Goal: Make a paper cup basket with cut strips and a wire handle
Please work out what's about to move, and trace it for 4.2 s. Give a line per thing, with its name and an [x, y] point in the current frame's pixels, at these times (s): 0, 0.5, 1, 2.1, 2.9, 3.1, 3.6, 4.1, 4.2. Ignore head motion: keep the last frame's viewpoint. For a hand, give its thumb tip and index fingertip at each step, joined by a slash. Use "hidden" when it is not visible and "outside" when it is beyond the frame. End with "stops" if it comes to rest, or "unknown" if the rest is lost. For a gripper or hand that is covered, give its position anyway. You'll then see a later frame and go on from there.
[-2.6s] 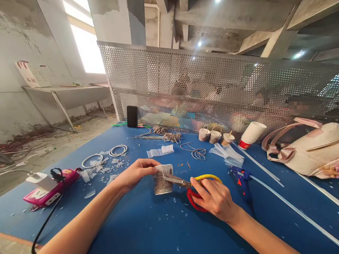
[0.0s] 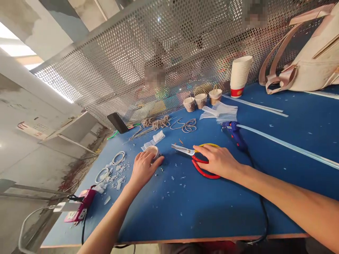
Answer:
twine-wrapped paper cup with white lace trim: [153, 153] [151, 153] [154, 162] [166, 150] [144, 161] [144, 161] [151, 164] [156, 172] [157, 173]
scissors with red and yellow handles: [196, 155] [196, 156] [195, 155] [192, 154] [194, 155] [194, 155] [190, 162] [185, 173] [185, 174]
left hand: [161, 160]/[157, 161] [161, 161]/[158, 159] [152, 161]/[152, 169] [163, 159]/[165, 159] [136, 162]/[137, 158] [141, 161]/[142, 161] [143, 165]/[145, 167] [146, 170]/[149, 174] [147, 171]/[149, 174]
right hand: [197, 159]/[193, 147] [197, 160]/[192, 149] [196, 159]/[191, 147] [191, 160]/[190, 146] [194, 160]/[192, 148] [193, 161]/[192, 149] [192, 170]/[187, 153] [189, 181]/[181, 163] [189, 181]/[181, 164]

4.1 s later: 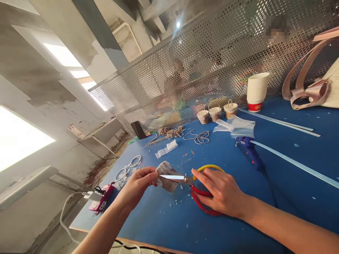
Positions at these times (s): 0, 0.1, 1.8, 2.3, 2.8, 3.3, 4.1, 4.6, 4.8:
twine-wrapped paper cup with white lace trim: [167, 176] [168, 177] hidden [156, 172] [156, 171] [156, 170] [157, 172] [161, 172] [163, 175]
scissors with red and yellow handles: [194, 182] [194, 182] [202, 182] [203, 180] [203, 181] [207, 176] [207, 176] [194, 184] [193, 185]
right hand: [197, 190]/[191, 172] [197, 191]/[191, 172] [207, 185]/[197, 172] [208, 183]/[199, 170] [208, 184]/[199, 172] [212, 178]/[204, 166] [211, 179]/[204, 167] [200, 190]/[192, 174] [199, 192]/[191, 175]

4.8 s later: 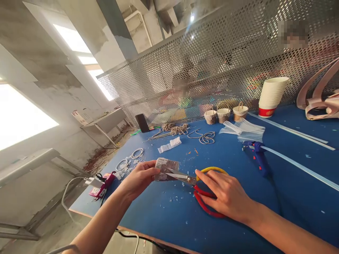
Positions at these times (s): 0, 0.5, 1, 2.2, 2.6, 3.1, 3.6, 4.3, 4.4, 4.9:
twine-wrapped paper cup with white lace trim: [167, 169] [167, 174] [166, 173] [168, 169] [168, 164] [165, 166] [164, 166] [171, 170] [173, 172] [168, 162]
scissors with red and yellow handles: [197, 183] [196, 187] [195, 189] [196, 190] [199, 179] [195, 180] [213, 172] [215, 179] stops
left hand: [163, 170]/[169, 166] [164, 174]/[169, 170] [164, 172]/[170, 169] [166, 171]/[170, 167] [167, 169]/[167, 166] [167, 172]/[165, 167] [167, 176]/[165, 166] [172, 178]/[173, 170] [174, 178]/[174, 171] [167, 165]/[169, 161]
right hand: [201, 190]/[195, 173] [202, 195]/[195, 178] [198, 198]/[192, 178] [196, 198]/[191, 181] [198, 186]/[194, 177] [198, 185]/[195, 169] [216, 176]/[211, 165] [179, 174]/[177, 167] [179, 171]/[181, 172] [197, 169]/[196, 175]

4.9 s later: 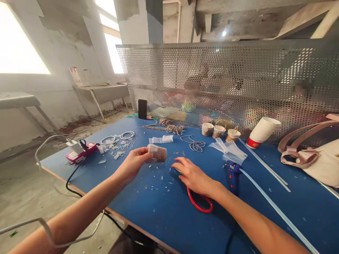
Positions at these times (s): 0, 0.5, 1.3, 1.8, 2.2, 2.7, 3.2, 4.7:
twine-wrapped paper cup with white lace trim: [157, 153] [181, 153] [181, 165] [185, 159] [177, 151] [181, 153] [173, 149] [179, 152]
scissors with red and yellow handles: [190, 186] [190, 186] [190, 186] [190, 186] [190, 186] [190, 186] [191, 178] [198, 171]
left hand: [156, 155]/[158, 153] [184, 147]/[181, 142] [187, 153]/[187, 151] [187, 149]/[187, 148] [182, 140]/[181, 142] [176, 141]/[178, 143] [172, 146]/[174, 149] [177, 153]/[179, 153]
right hand: [180, 168]/[177, 173] [186, 160]/[184, 153] [189, 160]/[186, 163] [198, 154]/[197, 159] [190, 160]/[191, 152] [180, 159]/[181, 152] [199, 173]/[191, 172] [201, 181]/[201, 164]

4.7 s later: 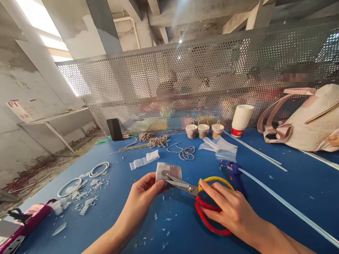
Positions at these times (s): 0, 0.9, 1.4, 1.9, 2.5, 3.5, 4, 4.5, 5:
scissors with red and yellow handles: [198, 193] [197, 197] [197, 199] [196, 201] [201, 192] [199, 197] [199, 199] stops
right hand: [205, 205]/[199, 182] [203, 208]/[194, 187] [201, 209]/[195, 184] [200, 216]/[191, 198] [200, 202]/[197, 187] [205, 206]/[199, 184] [206, 212]/[200, 188] [206, 211]/[200, 187] [203, 212]/[197, 187]

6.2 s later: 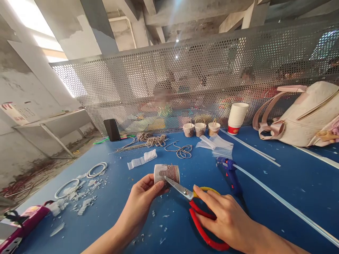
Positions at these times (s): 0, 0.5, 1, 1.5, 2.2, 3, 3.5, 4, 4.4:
twine-wrapped paper cup with white lace trim: [166, 175] [153, 162] [154, 175] [152, 173] [153, 201] [157, 204] [157, 204] [149, 191] [153, 192]
scissors with red and yellow handles: [194, 199] [198, 196] [201, 211] [201, 204] [165, 179] [170, 182] [168, 185] [183, 175] [182, 179]
left hand: [165, 180]/[168, 178] [149, 166]/[153, 167] [160, 179]/[152, 179] [147, 168]/[154, 174] [150, 195]/[156, 202] [152, 205]/[157, 212] [156, 201]/[161, 208] [144, 185]/[149, 188] [149, 189]/[152, 186]
right hand: [198, 211]/[191, 188] [201, 208]/[194, 193] [213, 224]/[196, 199] [211, 217]/[198, 190] [159, 199]/[167, 173] [162, 198]/[168, 176] [162, 197]/[166, 178] [180, 190]/[181, 172] [175, 194]/[177, 177]

